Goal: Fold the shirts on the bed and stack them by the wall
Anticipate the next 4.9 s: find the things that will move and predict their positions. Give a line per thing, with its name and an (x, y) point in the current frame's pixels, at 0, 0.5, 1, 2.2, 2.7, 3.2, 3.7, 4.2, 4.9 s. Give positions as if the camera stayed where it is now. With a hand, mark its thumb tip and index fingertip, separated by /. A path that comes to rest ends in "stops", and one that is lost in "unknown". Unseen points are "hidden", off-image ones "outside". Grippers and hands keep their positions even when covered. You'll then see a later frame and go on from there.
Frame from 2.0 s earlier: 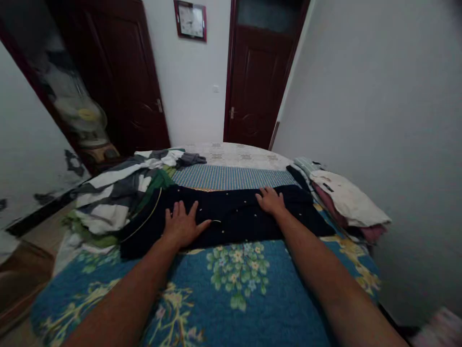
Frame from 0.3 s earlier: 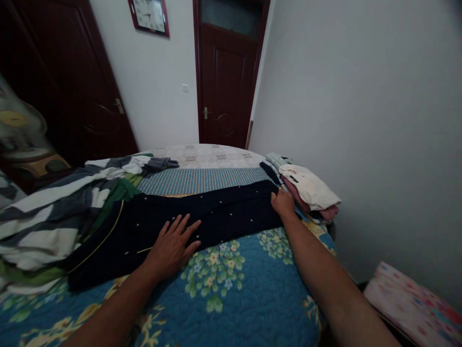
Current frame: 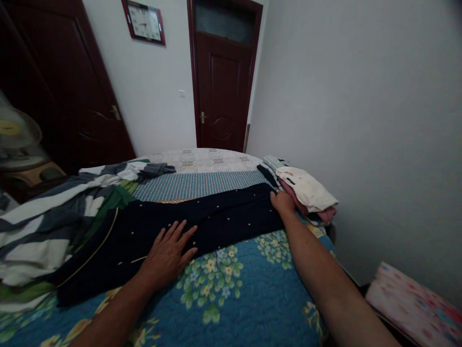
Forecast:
navy dotted garment with yellow trim: (193, 226) (192, 225) (195, 226) (158, 237) (164, 233) (161, 235) (161, 234) (166, 238) (163, 234)
left hand: (195, 248)/(197, 228) (194, 248)/(196, 229) (175, 228)/(176, 219) (174, 232)/(177, 223) (197, 223)/(196, 214) (202, 208)/(197, 200) (203, 207)/(203, 207) (177, 200)/(178, 203) (199, 228)/(202, 219)
right hand: (272, 193)/(277, 194) (272, 193)/(275, 193) (272, 190)/(272, 189) (210, 200)/(202, 198) (223, 197)/(222, 201) (221, 200)/(218, 201) (220, 217)/(215, 219) (215, 223)/(209, 214) (212, 213)/(211, 203)

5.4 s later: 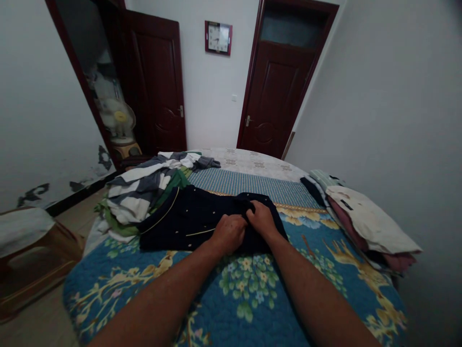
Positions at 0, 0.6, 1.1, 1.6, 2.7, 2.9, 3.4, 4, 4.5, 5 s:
left hand: (243, 228)/(248, 228) (237, 214)/(240, 199) (239, 222)/(240, 211) (261, 252)/(263, 233) (246, 216)/(249, 207) (248, 212)/(249, 201) (249, 202)/(242, 189) (244, 211)/(240, 190) (240, 221)/(248, 202) (253, 229)/(254, 217)
right hand: (251, 209)/(248, 204) (241, 215)/(240, 200) (266, 202)/(261, 191) (277, 203)/(271, 197) (274, 194)/(271, 193) (274, 197)/(271, 196) (271, 209)/(268, 206) (266, 216)/(265, 209) (268, 216)/(268, 204) (256, 220)/(256, 208)

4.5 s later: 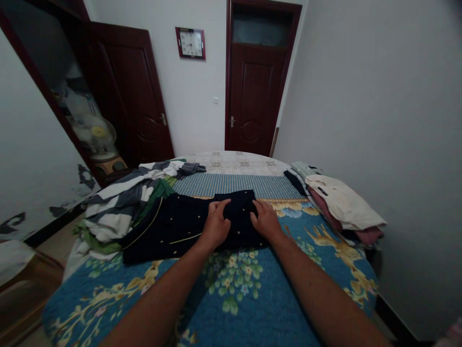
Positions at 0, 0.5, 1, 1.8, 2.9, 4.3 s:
navy dotted garment with yellow trim: (195, 223) (196, 225) (194, 225) (196, 227) (211, 223) (242, 222)
left hand: (224, 222)/(231, 202) (237, 227)/(238, 215) (237, 235)/(232, 218) (233, 240)/(240, 224) (159, 221)/(152, 225) (193, 217)/(194, 218)
right hand: (253, 213)/(252, 201) (241, 219)/(241, 206) (243, 213)/(249, 203) (262, 209)/(264, 202) (261, 207)/(259, 206) (288, 209)/(285, 208)

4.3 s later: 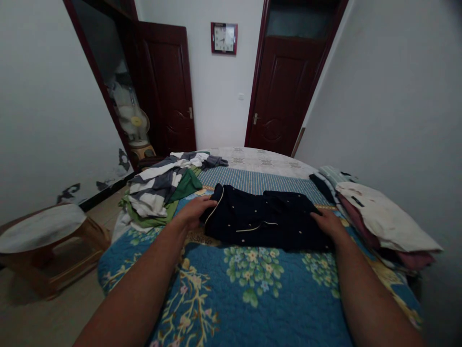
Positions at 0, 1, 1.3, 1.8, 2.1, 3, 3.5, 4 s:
navy dotted garment with yellow trim: (263, 219) (259, 217) (238, 217) stops
left hand: (218, 206)/(218, 208) (212, 206)/(210, 201) (212, 206)/(210, 202) (212, 206)/(211, 201) (209, 201)/(210, 196) (239, 238)/(243, 237) (237, 230)/(241, 222) (237, 232)/(241, 229)
right hand: (312, 214)/(308, 212) (299, 191)/(299, 188) (253, 197)/(255, 190) (237, 209)/(238, 205) (234, 208)/(234, 208) (248, 191)/(251, 188) (243, 187)/(245, 192) (247, 182)/(246, 186)

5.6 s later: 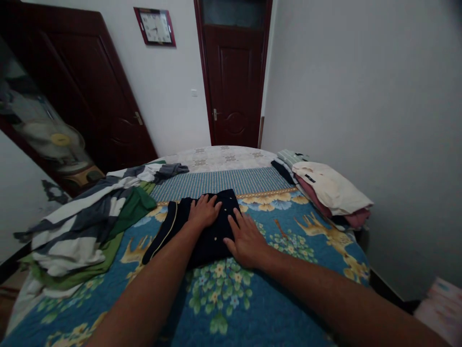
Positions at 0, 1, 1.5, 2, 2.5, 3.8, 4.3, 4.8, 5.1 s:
navy dotted garment with yellow trim: (196, 228) (200, 229) (198, 228) (201, 230) (206, 230) (153, 244) (165, 242) (176, 239) (184, 239)
left hand: (220, 203)/(216, 197) (231, 191)/(230, 196) (224, 212)/(221, 198) (219, 244)/(212, 230) (173, 230)/(171, 233) (142, 218)/(153, 230) unknown
right hand: (224, 240)/(228, 216) (223, 247)/(226, 221) (229, 235)/(229, 216) (231, 235)/(232, 215) (230, 215)/(234, 213) (164, 247)/(168, 227) unknown

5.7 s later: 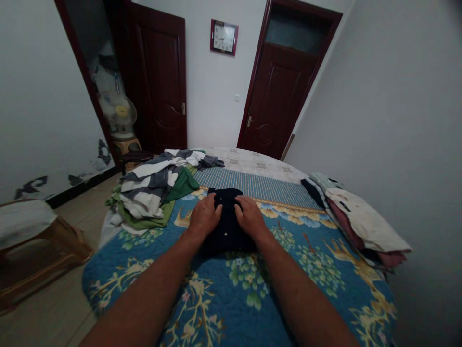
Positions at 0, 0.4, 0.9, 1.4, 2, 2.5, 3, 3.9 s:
navy dotted garment with yellow trim: (227, 221) (226, 221) (229, 222) (251, 181) (244, 217) stops
left hand: (220, 206)/(216, 195) (226, 215)/(217, 201) (223, 210)/(212, 201) (212, 197)/(214, 194) (222, 206)/(218, 200) (231, 197)/(229, 201) (220, 197)/(220, 202) (225, 210)/(222, 208)
right hand: (236, 207)/(233, 200) (232, 205)/(236, 197) (235, 207)/(235, 209) (259, 188)/(256, 179) (268, 217)/(263, 208) (263, 216)/(259, 213) (267, 213)/(261, 217) (270, 217)/(268, 203)

